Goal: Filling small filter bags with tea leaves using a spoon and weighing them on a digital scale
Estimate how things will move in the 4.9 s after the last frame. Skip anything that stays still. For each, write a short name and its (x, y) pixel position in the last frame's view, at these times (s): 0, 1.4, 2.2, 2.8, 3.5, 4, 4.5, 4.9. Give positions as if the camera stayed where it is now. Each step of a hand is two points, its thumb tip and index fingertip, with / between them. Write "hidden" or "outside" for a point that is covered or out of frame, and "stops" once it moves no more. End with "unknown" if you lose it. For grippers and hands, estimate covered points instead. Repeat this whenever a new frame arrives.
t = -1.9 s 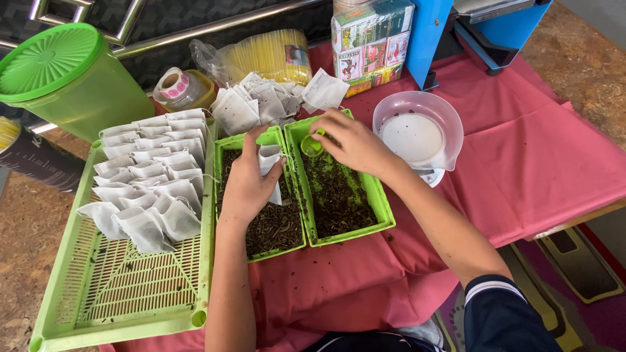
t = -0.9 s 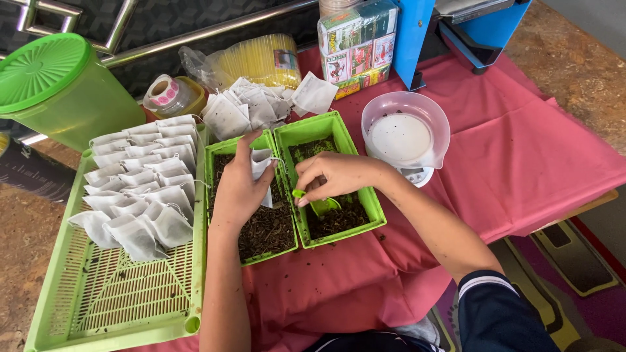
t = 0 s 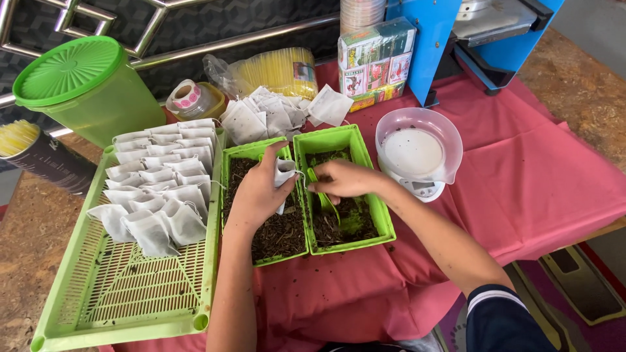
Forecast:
green plastic spoon: (323, 198) (298, 154) (323, 148) (317, 166) (336, 172) (324, 204) (331, 184) (328, 149)
left hand: (291, 176)/(285, 143) (291, 177)/(263, 131) (292, 167)/(258, 125) (290, 166)/(260, 126) (293, 168)/(262, 127) (292, 169)/(264, 129) (298, 186)/(285, 140) (298, 188)/(288, 140)
right hand: (313, 187)/(316, 192) (309, 161)/(305, 152) (329, 145)/(323, 140) (318, 166)/(315, 163) (326, 161)/(323, 162) (311, 187)/(316, 195) (324, 158)/(324, 165) (337, 123)/(336, 128)

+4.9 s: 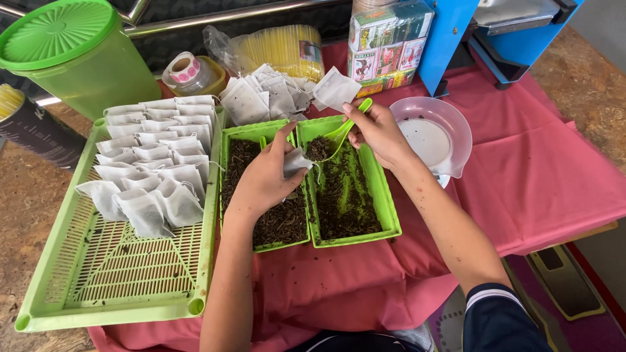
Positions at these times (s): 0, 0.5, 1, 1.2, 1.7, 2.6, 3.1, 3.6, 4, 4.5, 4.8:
green plastic spoon: (335, 135) (325, 139) (309, 146) (308, 139) (316, 129) (324, 177) (326, 202) (341, 172) (341, 126) (321, 128) (313, 126)
left hand: (304, 173)/(296, 122) (304, 172)/(296, 123) (302, 172)/(289, 116) (295, 161)/(278, 108) (287, 152)/(271, 107) (304, 165)/(293, 118) (298, 174)/(280, 122) (311, 181)/(306, 154) (308, 172)/(292, 123) (305, 170)/(288, 130) (300, 167)/(285, 129)
right hand: (348, 107)/(346, 113) (331, 125)/(329, 126) (315, 152)/(313, 142) (318, 148)/(316, 137) (331, 139)/(331, 128) (318, 163)/(307, 152) (314, 182)/(318, 189) (334, 141)/(326, 137) (354, 99)/(363, 108) (338, 118)/(335, 112) (333, 131)/(332, 123)

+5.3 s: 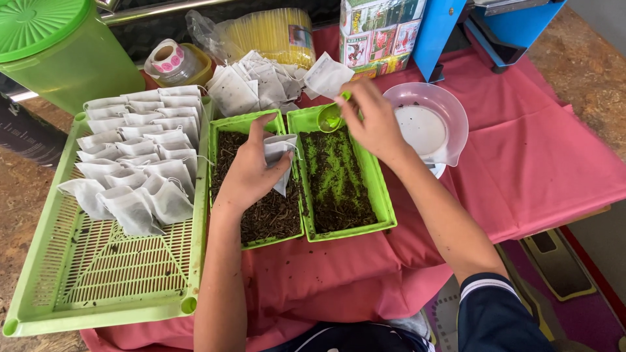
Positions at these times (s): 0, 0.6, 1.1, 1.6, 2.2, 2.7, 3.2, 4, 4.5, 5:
green plastic spoon: (335, 111) (315, 130) (320, 133) (322, 131) (311, 131) (316, 164) (312, 147) (349, 181) (320, 185) (329, 173)
left hand: (290, 158)/(275, 117) (289, 158)/(275, 117) (286, 156)/(274, 116) (289, 158)/(276, 119) (288, 159)/(276, 118) (288, 159)/(276, 118) (287, 159)/(274, 119) (285, 158)/(274, 119) (287, 160)/(275, 118) (294, 171)/(284, 116)
right hand: (341, 96)/(338, 93) (317, 130)/(314, 127) (319, 125)/(312, 118) (321, 125)/(316, 118) (314, 133)/(308, 128) (312, 145)/(306, 141) (310, 134)/(303, 128) (319, 162)/(314, 158) (306, 165)/(309, 160) (320, 141)/(317, 146)

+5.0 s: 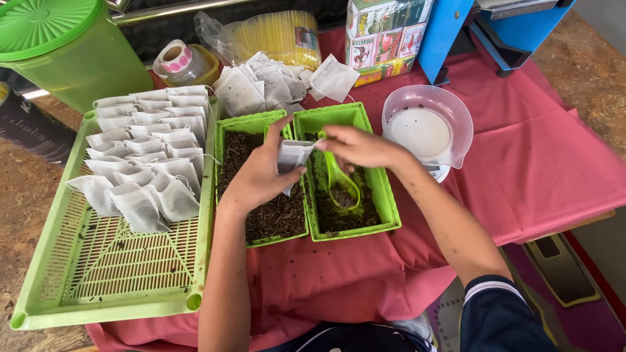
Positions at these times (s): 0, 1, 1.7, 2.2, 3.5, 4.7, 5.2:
green plastic spoon: (335, 174) (330, 117) (325, 122) (316, 127) hidden (357, 161) (357, 161)
white filter tea bag: (292, 159) (293, 159) (293, 160) (292, 163) (289, 150) (312, 145) (362, 161)
left hand: (301, 171)/(292, 116) (302, 172)/(279, 108) (299, 170)/(280, 111) (295, 164)/(275, 109) (289, 138)/(265, 99) (297, 139)/(296, 132) (282, 130)/(282, 121)
right hand: (326, 142)/(323, 147) (357, 92)/(356, 98) (348, 100)/(347, 102) (332, 129)/(330, 123) (301, 186)/(309, 157) (313, 149)/(308, 131) (355, 161)/(358, 151)

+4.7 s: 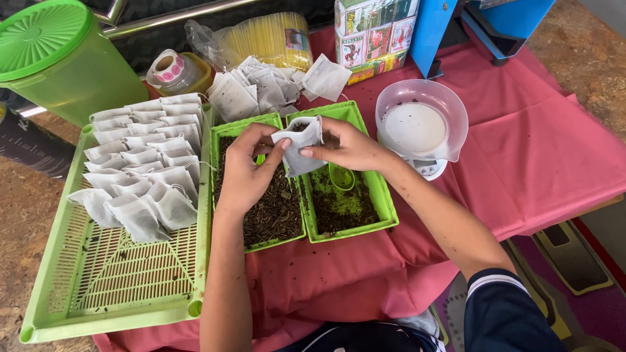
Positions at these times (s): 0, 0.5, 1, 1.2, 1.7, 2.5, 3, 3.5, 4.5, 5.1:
white filter tea bag: (300, 147) (353, 159) (365, 170) (365, 167) (362, 167) (305, 144) (301, 143) (299, 136) (361, 145) (371, 118)
left hand: (285, 141)/(283, 135) (270, 134)/(269, 124) (268, 132)/(270, 124) (268, 131)/(270, 125) (268, 132)/(270, 125) (295, 149)/(290, 136) (288, 141)/(284, 142) (274, 134)/(277, 135) (260, 127)/(265, 124) (262, 129)/(266, 126)
right hand: (302, 150)/(296, 133) (346, 160)/(348, 149) (356, 166)/(358, 160) (357, 162)/(358, 156) (353, 164)/(355, 155) (313, 140)/(310, 130) (310, 132)/(309, 130) (305, 158)/(299, 133) (368, 144)/(363, 136) (389, 118)/(374, 102)

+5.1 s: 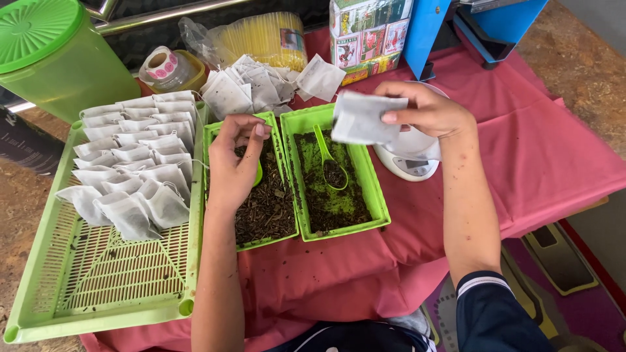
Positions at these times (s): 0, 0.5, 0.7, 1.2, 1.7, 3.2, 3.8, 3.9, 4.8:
white filter tea bag: (366, 118) (299, 142) (288, 145) (296, 150) (293, 150) (283, 153) (397, 157) (399, 158) (409, 94)
left hand: (257, 126)/(261, 124) (289, 143)/(287, 125) (276, 133)/(280, 136) (285, 144)/(283, 145) (291, 148)/(289, 146) (278, 146)/(277, 141) (388, 149)/(390, 156) (390, 150)/(392, 158) (404, 90)/(401, 81)
right hand: (383, 118)/(369, 102) (307, 163)/(293, 124) (302, 147)/(295, 133) (305, 131)/(301, 125) (300, 143)/(302, 139) (474, 178)/(456, 177) (441, 194)/(444, 181) (443, 195)/(444, 182) (416, 92)/(427, 90)

